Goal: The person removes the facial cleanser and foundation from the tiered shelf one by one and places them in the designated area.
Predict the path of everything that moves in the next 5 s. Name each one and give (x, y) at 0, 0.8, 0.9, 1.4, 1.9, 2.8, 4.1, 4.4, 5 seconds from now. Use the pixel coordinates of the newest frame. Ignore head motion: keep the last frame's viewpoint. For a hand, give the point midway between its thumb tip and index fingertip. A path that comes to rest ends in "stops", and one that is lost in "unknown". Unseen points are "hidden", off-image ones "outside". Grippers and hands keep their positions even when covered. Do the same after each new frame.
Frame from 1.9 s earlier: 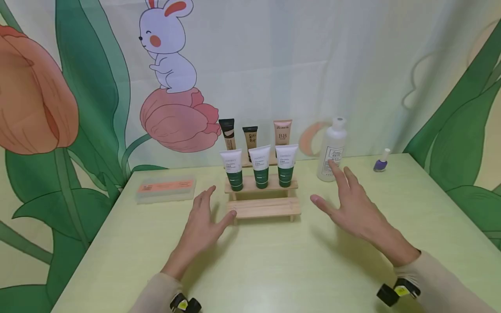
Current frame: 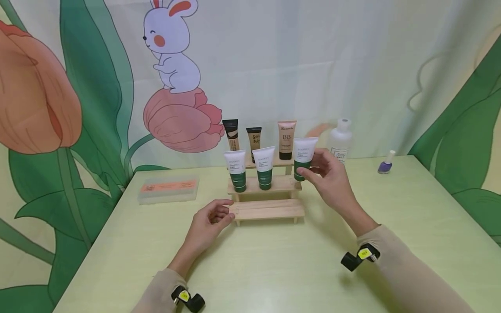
white and green cleanser tube: (303, 159) (383, 125) (395, 123) (438, 120) (434, 159) (412, 195) (411, 203) (412, 207) (412, 207)
right hand: (298, 162) (368, 132) (378, 130) (415, 128) (417, 160) (401, 196) (414, 188) (414, 177) (348, 151)

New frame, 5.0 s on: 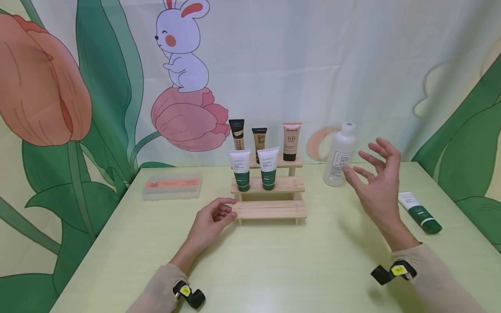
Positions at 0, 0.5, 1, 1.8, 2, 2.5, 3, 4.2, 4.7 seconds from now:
white and green cleanser tube: (268, 169) (268, 169) (268, 168) (271, 168) (278, 166) (312, 156) (352, 147) (395, 175) (387, 198)
right hand: (351, 154) (295, 157) (273, 164) (269, 166) (275, 164) (306, 156) (344, 148) (385, 172) (377, 194)

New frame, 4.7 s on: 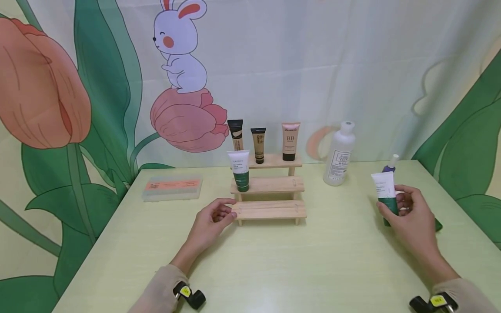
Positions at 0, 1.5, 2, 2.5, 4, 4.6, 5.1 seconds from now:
white and green cleanser tube: (387, 197) (377, 211) (382, 213) stops
white and green cleanser tube: (240, 170) (240, 170) (240, 170) (240, 170) (241, 171) (242, 171) (251, 164)
right hand: (376, 193) (380, 194) (382, 182) (336, 166) (245, 167) (242, 169) (250, 164)

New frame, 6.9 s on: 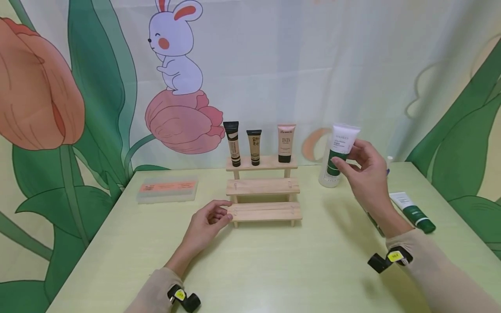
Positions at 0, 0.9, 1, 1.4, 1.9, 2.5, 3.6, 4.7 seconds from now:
white and green cleanser tube: (341, 150) (335, 193) (335, 198) (330, 210) (329, 216) stops
right hand: (332, 150) (327, 187) (327, 191) (323, 200) (324, 202) (331, 196) (291, 145) (287, 142)

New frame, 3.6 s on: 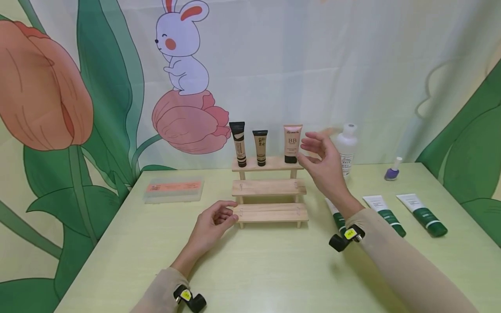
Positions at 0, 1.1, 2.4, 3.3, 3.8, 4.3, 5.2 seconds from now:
pink BB cream tube: (292, 143) (296, 144) (414, 143) (486, 200) (481, 252) (467, 273) (470, 276)
right hand: (298, 145) (293, 142) (400, 140) (468, 189) (461, 231) (446, 249) (449, 251)

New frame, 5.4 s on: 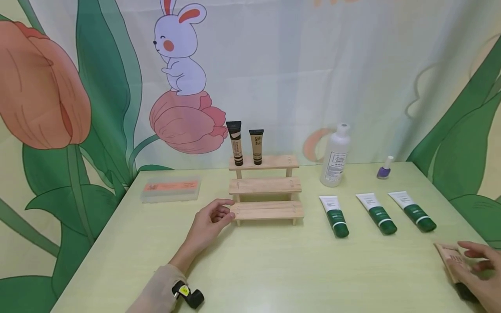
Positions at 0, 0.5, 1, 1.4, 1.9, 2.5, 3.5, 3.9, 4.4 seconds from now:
small tan foundation tube with black cap: (257, 147) (257, 147) (257, 147) (257, 147) (257, 147) (257, 147) (258, 146) (270, 142) (298, 136)
right hand: (440, 243) (438, 236) (413, 196) (366, 176) (315, 158) (272, 147) (257, 144) (267, 140) (294, 135)

